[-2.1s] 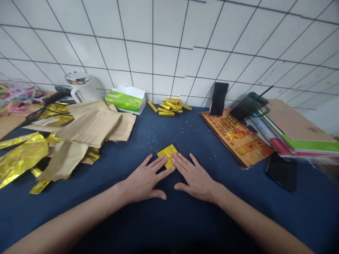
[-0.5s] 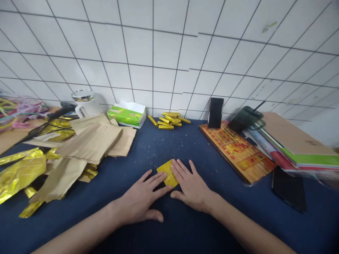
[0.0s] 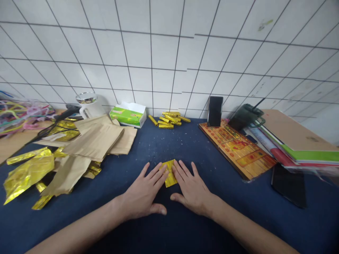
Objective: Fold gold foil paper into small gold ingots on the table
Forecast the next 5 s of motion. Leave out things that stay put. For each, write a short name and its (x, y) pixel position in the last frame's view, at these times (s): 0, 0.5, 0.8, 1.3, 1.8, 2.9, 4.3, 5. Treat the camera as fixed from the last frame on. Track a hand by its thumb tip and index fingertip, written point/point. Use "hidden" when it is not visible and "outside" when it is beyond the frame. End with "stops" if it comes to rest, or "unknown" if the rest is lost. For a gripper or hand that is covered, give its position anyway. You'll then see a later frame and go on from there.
left hand: (167, 214)/(171, 174) (180, 216)/(172, 174) stops
right hand: (172, 193)/(171, 168) (172, 193)/(172, 167) (172, 188)/(170, 163) (168, 185)/(167, 163) (167, 187)/(167, 162) (167, 191)/(164, 162) (170, 182)/(164, 163) (171, 166)/(175, 169)

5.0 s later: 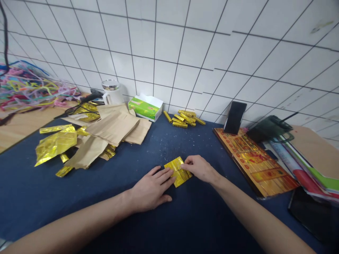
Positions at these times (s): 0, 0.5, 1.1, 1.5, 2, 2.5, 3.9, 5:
small folded gold foil sheet: (178, 171) (179, 172) (177, 170) (175, 170) (172, 167) (173, 169) (176, 169) (172, 166)
right hand: (182, 165)/(185, 168) (184, 165)/(187, 170) (182, 162)/(184, 168) (180, 161)/(181, 162) (176, 176)/(171, 162) (172, 188)/(171, 162) (187, 163)/(186, 161) (175, 173)/(171, 160)

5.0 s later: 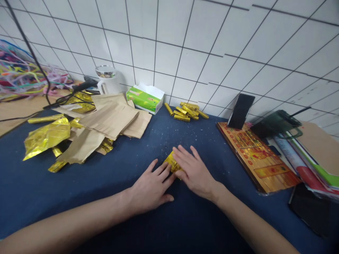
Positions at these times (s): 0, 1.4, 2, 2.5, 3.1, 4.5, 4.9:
left hand: (175, 199)/(177, 175) (171, 214)/(178, 173) (170, 213)/(178, 176) (169, 208)/(174, 172) (173, 204)/(176, 172) (170, 172)/(171, 172) (170, 170)/(172, 171)
right hand: (177, 169)/(172, 155) (171, 188)/(168, 156) unknown

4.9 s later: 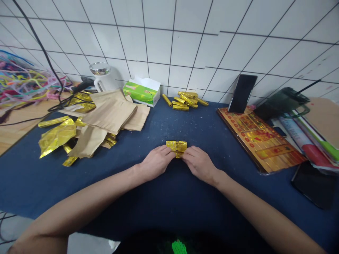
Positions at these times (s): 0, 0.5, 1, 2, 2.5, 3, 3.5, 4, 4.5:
left hand: (171, 158)/(173, 159) (170, 154)/(171, 157) (170, 159)/(170, 160) (167, 153)/(171, 155) (169, 154)/(177, 152) (170, 157)/(179, 155) (172, 164)/(178, 156) (172, 163)/(177, 156) (174, 166)/(177, 158)
right hand: (184, 158)/(181, 161) (184, 154)/(181, 157) (183, 155)/(181, 158) (185, 153)/(182, 156) (184, 152)/(183, 154) (186, 152)/(187, 155) (185, 155)/(179, 153) stops

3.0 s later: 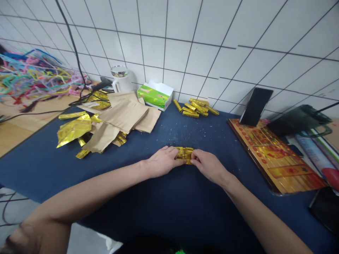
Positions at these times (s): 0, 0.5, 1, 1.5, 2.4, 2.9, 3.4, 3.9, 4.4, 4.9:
left hand: (177, 163)/(186, 162) (178, 170)/(186, 162) (179, 169)/(185, 163) (181, 172)/(184, 165) (181, 194)/(181, 167) (184, 195)/(183, 167) (186, 195)/(183, 168) (184, 196)/(180, 167) (182, 191)/(177, 168) (182, 192)/(180, 169)
right hand: (194, 160)/(194, 163) (193, 162)/(187, 159) (192, 166)/(185, 162) (189, 169)/(186, 161) (186, 192)/(185, 165) (190, 188)/(190, 168) (186, 191)/(180, 175) (187, 192)/(184, 176) (189, 188)/(185, 175) (181, 190)/(180, 171)

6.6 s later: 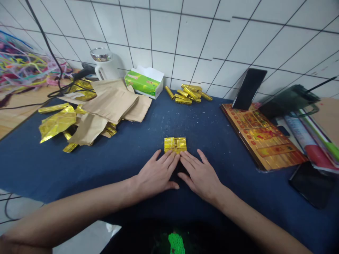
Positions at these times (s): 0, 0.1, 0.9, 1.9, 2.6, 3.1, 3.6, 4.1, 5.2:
left hand: (182, 186)/(181, 157) (179, 185)/(178, 158) (175, 184)/(176, 160) (187, 197)/(183, 159) (173, 186)/(172, 159) (169, 163)/(171, 159) (171, 158)/(172, 156) (171, 158)/(173, 154) (167, 142)/(171, 142)
right hand: (180, 172)/(178, 158) (180, 172)/(178, 158) (176, 173)/(175, 159) (181, 173)/(178, 159) (181, 173)/(178, 159) (184, 162)/(178, 158) (186, 156)/(178, 155) (184, 153)/(178, 154) (184, 141)/(181, 141)

